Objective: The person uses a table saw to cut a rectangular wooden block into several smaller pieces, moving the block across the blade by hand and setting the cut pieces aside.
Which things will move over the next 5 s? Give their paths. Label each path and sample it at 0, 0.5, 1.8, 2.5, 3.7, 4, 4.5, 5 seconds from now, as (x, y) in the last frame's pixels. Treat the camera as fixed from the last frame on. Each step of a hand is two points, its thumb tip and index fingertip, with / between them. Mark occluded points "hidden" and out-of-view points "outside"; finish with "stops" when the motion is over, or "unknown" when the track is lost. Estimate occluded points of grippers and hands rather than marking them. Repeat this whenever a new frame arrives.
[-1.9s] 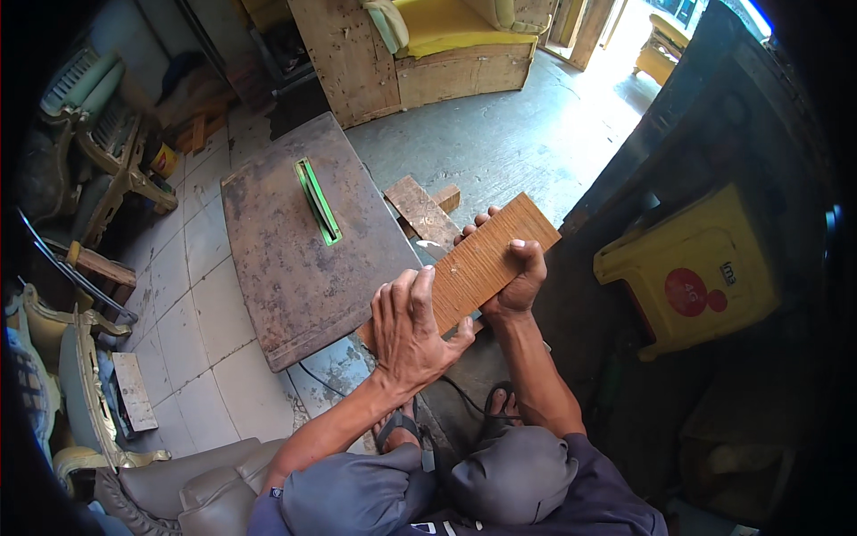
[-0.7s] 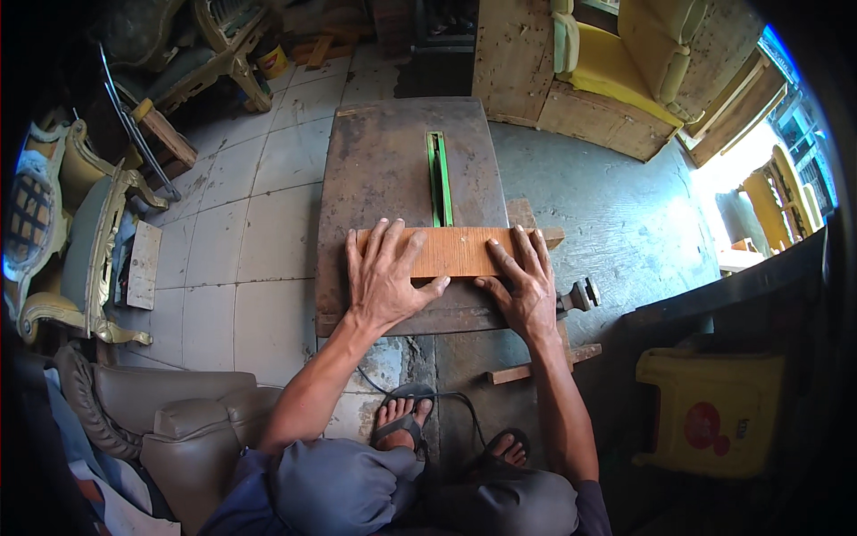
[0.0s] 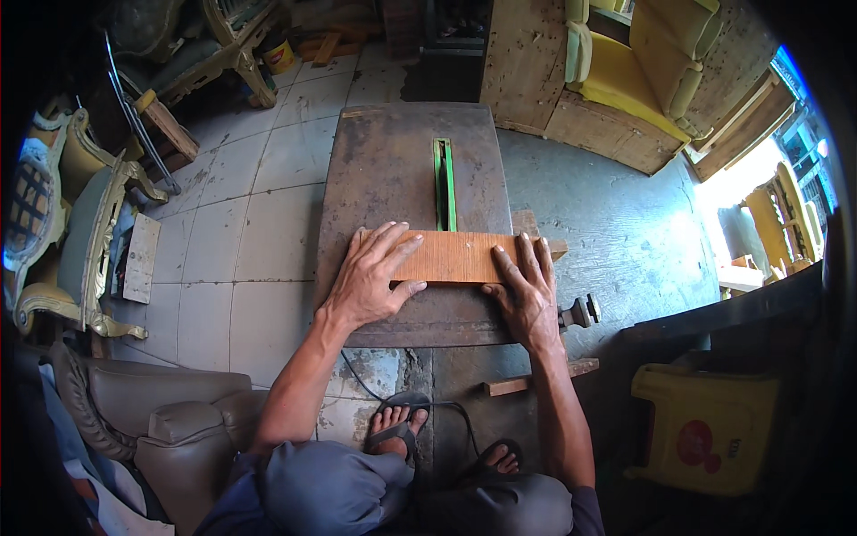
orange-brown wooden block: (453, 257) (454, 253) (451, 237) (451, 227) (450, 215) (450, 211) (447, 205) (447, 201)
left hand: (421, 287)/(416, 239) (420, 284)/(414, 237) (423, 268)/(420, 222) (422, 260)/(416, 216) (418, 245)/(411, 204) (418, 241)/(411, 200) (418, 236)/(412, 194) (420, 232)/(413, 190)
right hand: (486, 288)/(497, 250) (489, 284)/(498, 244) (493, 268)/(500, 229) (490, 260)/(496, 223) (485, 244)/(491, 209) (486, 241)/(491, 206) (486, 235)/(490, 200) (485, 230)/(489, 195)

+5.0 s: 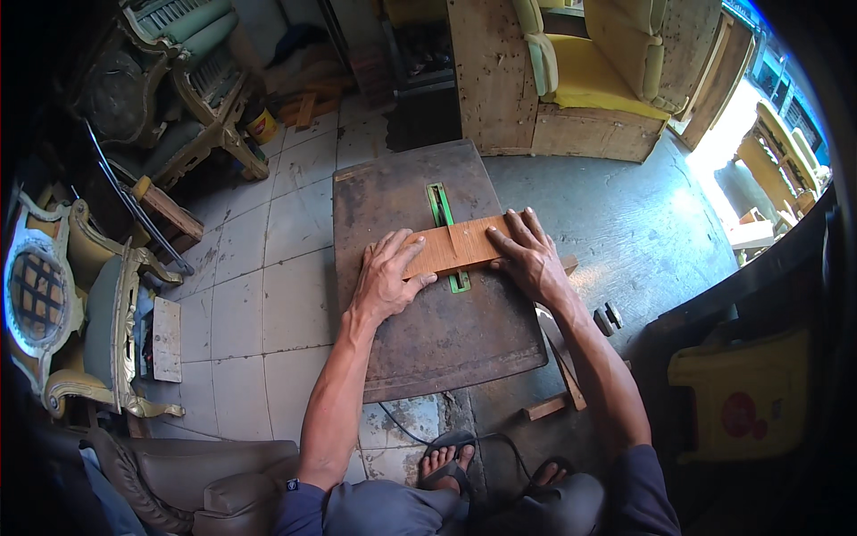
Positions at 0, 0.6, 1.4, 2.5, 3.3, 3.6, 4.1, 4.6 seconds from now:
orange-brown wooden block: (451, 247) (474, 222) (517, 350) (492, 348) (474, 364) (440, 317) (431, 292) (433, 274)
orange-brown wooden offcut: hidden (394, 225) (440, 300) (639, 457) stops
left hand: (432, 281)/(417, 241) (402, 241)/(377, 213) (399, 321)/(447, 281) (449, 405)/(457, 382) (454, 410)/(439, 356) (404, 337)/(400, 303) (419, 284)/(409, 256) (425, 264)/(417, 238)
right hand: (494, 264)/(491, 230) (483, 246)/(480, 213) (539, 382)/(584, 313) (512, 396)/(515, 375) (449, 451)/(443, 419) (499, 392)/(509, 356) (436, 393)/(449, 341) (418, 395)/(438, 326)

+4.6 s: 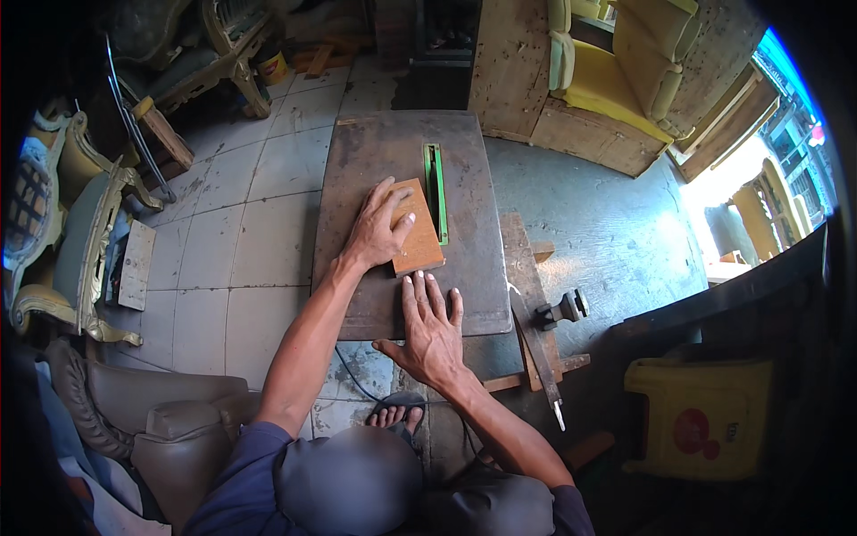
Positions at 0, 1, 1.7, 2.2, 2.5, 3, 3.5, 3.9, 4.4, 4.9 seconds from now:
orange-brown wooden block: (414, 228) (402, 270) (414, 281) (425, 283) (421, 284) (422, 281) (423, 277) (422, 273) (422, 269) (421, 267)
left hand: (408, 217)/(406, 191) (417, 322)/(409, 268) (424, 343)/(421, 278) (429, 348)/(420, 272) (425, 345)/(417, 274) (428, 341)/(418, 271) (426, 337)/(419, 267) (423, 332)/(417, 263) (423, 329)/(417, 260) unknown
right hand: (378, 344)/(410, 278) (411, 348)/(424, 309) (428, 350)/(434, 313) (447, 341)/(451, 313) (448, 339)/(448, 313) (450, 336)/(449, 311) (452, 332)/(450, 307) (450, 329)/(447, 303) stops

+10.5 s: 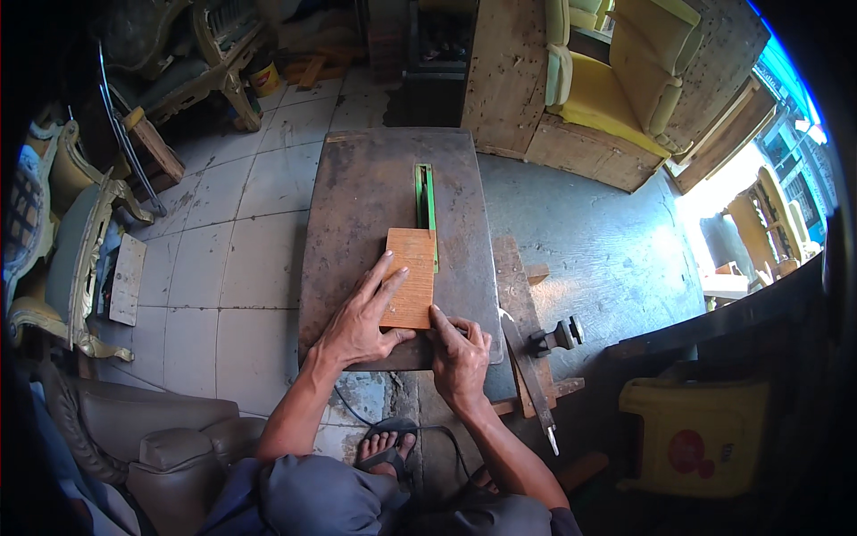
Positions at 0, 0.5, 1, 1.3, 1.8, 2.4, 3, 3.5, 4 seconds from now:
right hand: (437, 338)/(436, 307) (432, 335)/(434, 305) (429, 333)/(431, 302) (430, 332)/(432, 301) (431, 328)/(432, 300) (430, 327)/(432, 299) (432, 325)/(434, 299) (434, 322)/(442, 295) (472, 320)/(482, 295)

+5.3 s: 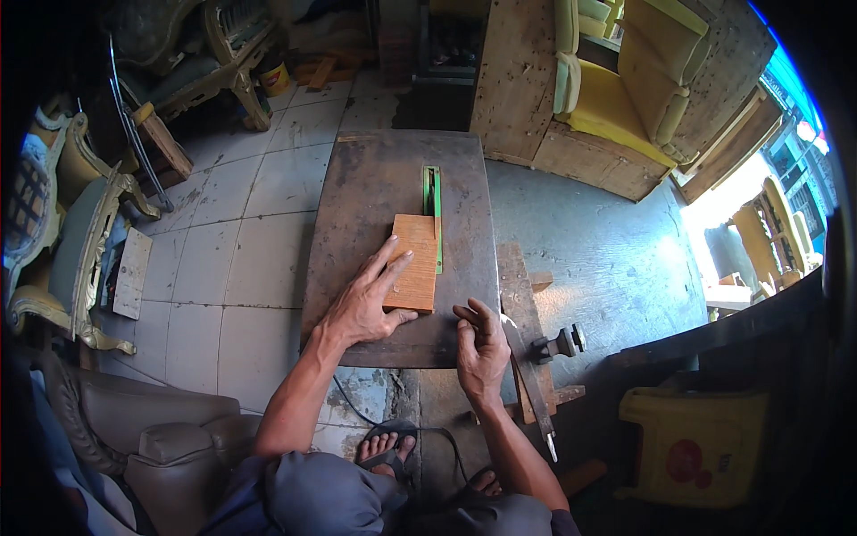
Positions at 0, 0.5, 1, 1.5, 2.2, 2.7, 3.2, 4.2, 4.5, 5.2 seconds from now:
right hand: (466, 323)/(474, 300) (463, 324)/(470, 302) (463, 323)/(471, 302) (436, 322)/(446, 302) (432, 310)/(435, 289) (432, 309)/(433, 289) (432, 306)/(432, 287) (428, 300)/(430, 291) stops

